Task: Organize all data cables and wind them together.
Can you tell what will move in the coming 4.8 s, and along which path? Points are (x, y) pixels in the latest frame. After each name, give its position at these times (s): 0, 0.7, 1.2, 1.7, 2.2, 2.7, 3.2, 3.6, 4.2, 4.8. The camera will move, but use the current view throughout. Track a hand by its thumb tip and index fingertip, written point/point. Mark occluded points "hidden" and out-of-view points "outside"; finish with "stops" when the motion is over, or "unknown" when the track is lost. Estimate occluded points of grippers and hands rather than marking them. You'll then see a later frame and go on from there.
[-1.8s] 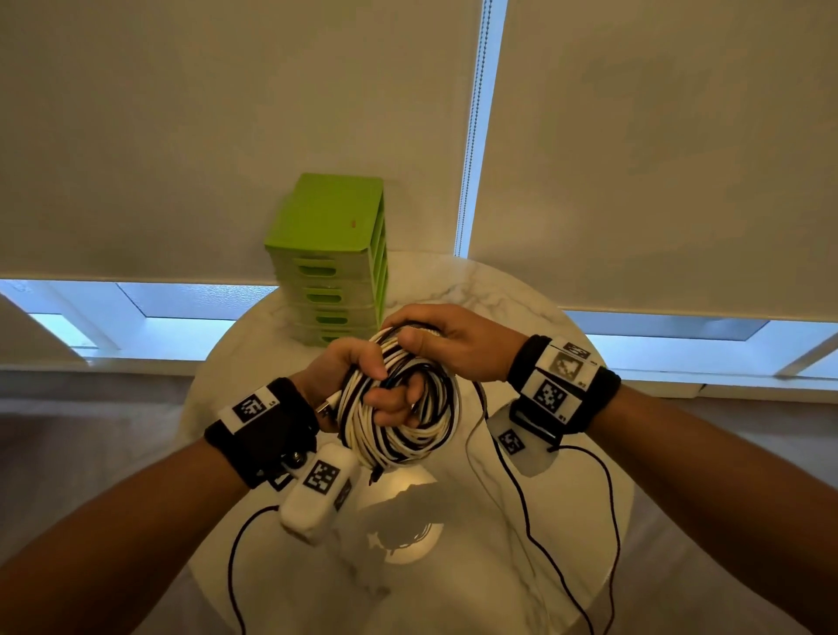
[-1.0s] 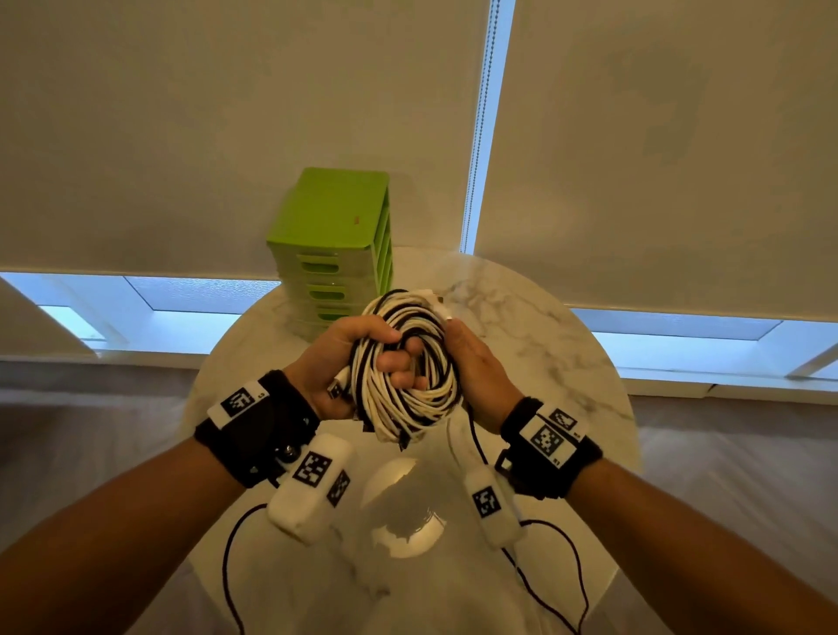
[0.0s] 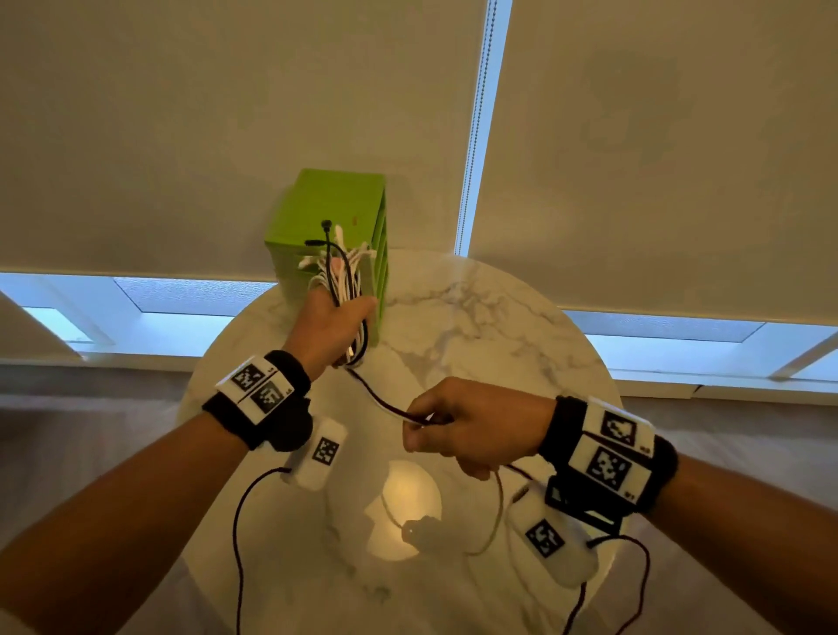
coiled bundle of black and white data cables: (342, 295) (424, 409) (423, 384) (400, 308) (364, 317) (405, 354) (393, 308) (384, 301) (407, 351) (280, 339)
left hand: (369, 298)/(363, 313) (444, 400)/(443, 407) (439, 365)/(444, 379) (403, 277)/(432, 285) (394, 297)/(389, 314) (418, 333)/(433, 347) (405, 290)/(409, 289) (416, 303)/(416, 305) (449, 375)/(452, 350) (276, 367)/(284, 343)
right hand: (409, 434)/(418, 451) (449, 316)/(423, 302) (452, 300)/(442, 335) (453, 303)/(429, 364) (405, 341)/(416, 358) (431, 263)/(424, 278) (439, 330)/(433, 357) (432, 359)/(403, 346) (434, 335)/(389, 350) (288, 340)/(280, 339)

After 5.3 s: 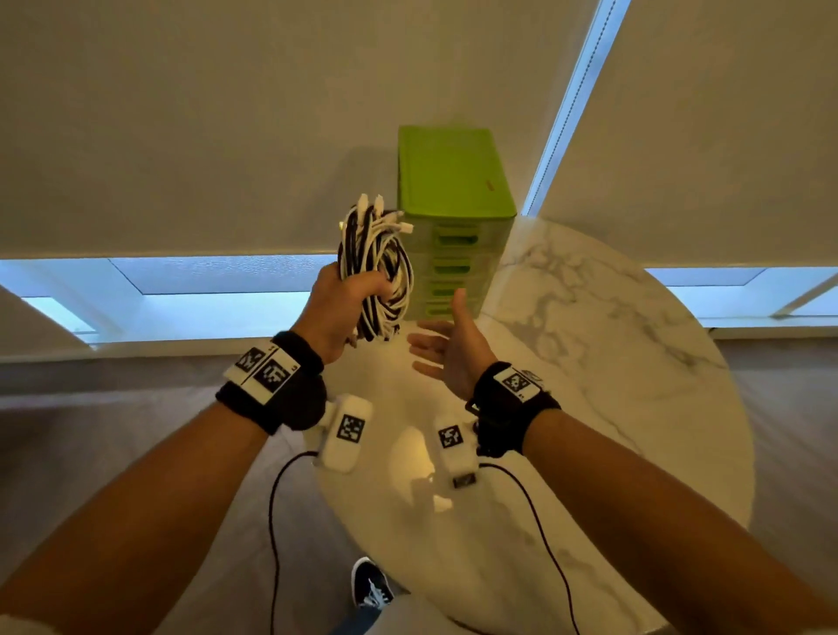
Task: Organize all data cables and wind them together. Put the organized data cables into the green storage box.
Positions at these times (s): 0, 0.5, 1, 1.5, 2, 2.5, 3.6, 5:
coiled bundle of black and white data cables: (375, 268) (411, 149) (423, 157) (423, 158) (423, 158) (419, 163) (468, 269) (452, 334)
clear plastic drawer with green handle: (443, 309) (441, 304) (441, 327) (443, 333) (446, 342) (448, 357) stops
left hand: (392, 290)/(393, 286) (432, 188)/(419, 172) (454, 194)/(426, 168) (454, 193)/(428, 170) (454, 191)/(427, 165) (454, 197)/(427, 171) (453, 291)/(470, 277) (445, 336)/(433, 295)
right hand: (458, 290)/(415, 324) (448, 295)/(446, 303) (446, 321)/(445, 342) (484, 337)/(487, 331) (487, 340)/(491, 335) (486, 357)/(499, 351) (474, 265)/(483, 239) (459, 319)/(487, 301)

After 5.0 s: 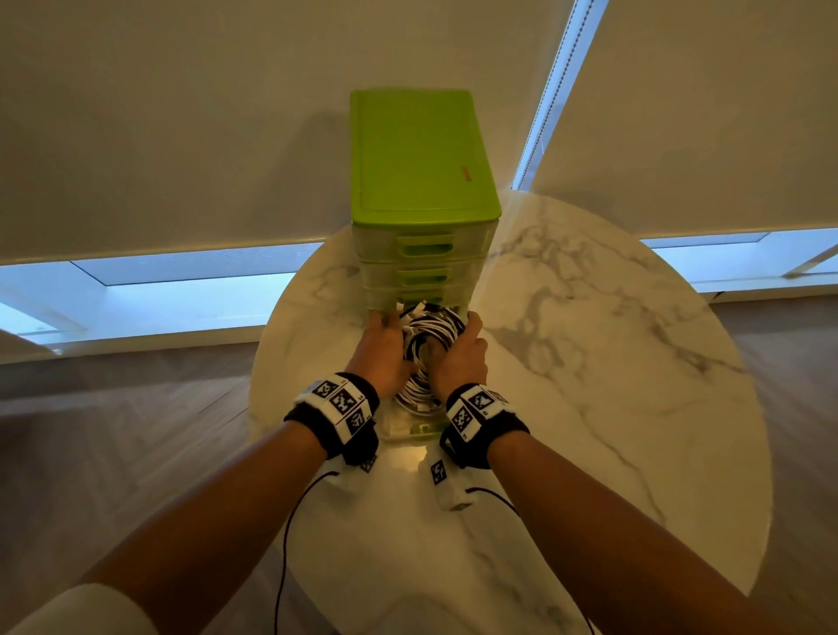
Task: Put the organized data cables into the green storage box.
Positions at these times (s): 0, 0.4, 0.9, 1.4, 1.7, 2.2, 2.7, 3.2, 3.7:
coiled bundle of black and white data cables: (427, 356) (427, 358) (431, 359) (431, 366) (427, 367) (420, 352) (419, 337) (420, 319) hidden
clear plastic drawer with green handle: (419, 390) (419, 390) (419, 390) (419, 390) (419, 390) (419, 390) (415, 368) (418, 338) (424, 311)
left hand: (418, 361)/(403, 309) (430, 384)/(413, 308) (432, 413)/(431, 310) (430, 414)/(439, 312) (430, 359)/(441, 308) (467, 235)/(484, 176) stops
right hand: (434, 340)/(467, 313) (455, 330)/(468, 309) (443, 335)/(449, 316) (428, 403)/(439, 336) (430, 404)/(425, 351) (423, 391)/(417, 344) (403, 425)/(401, 352) (443, 362)/(433, 347) (447, 307)/(460, 288)

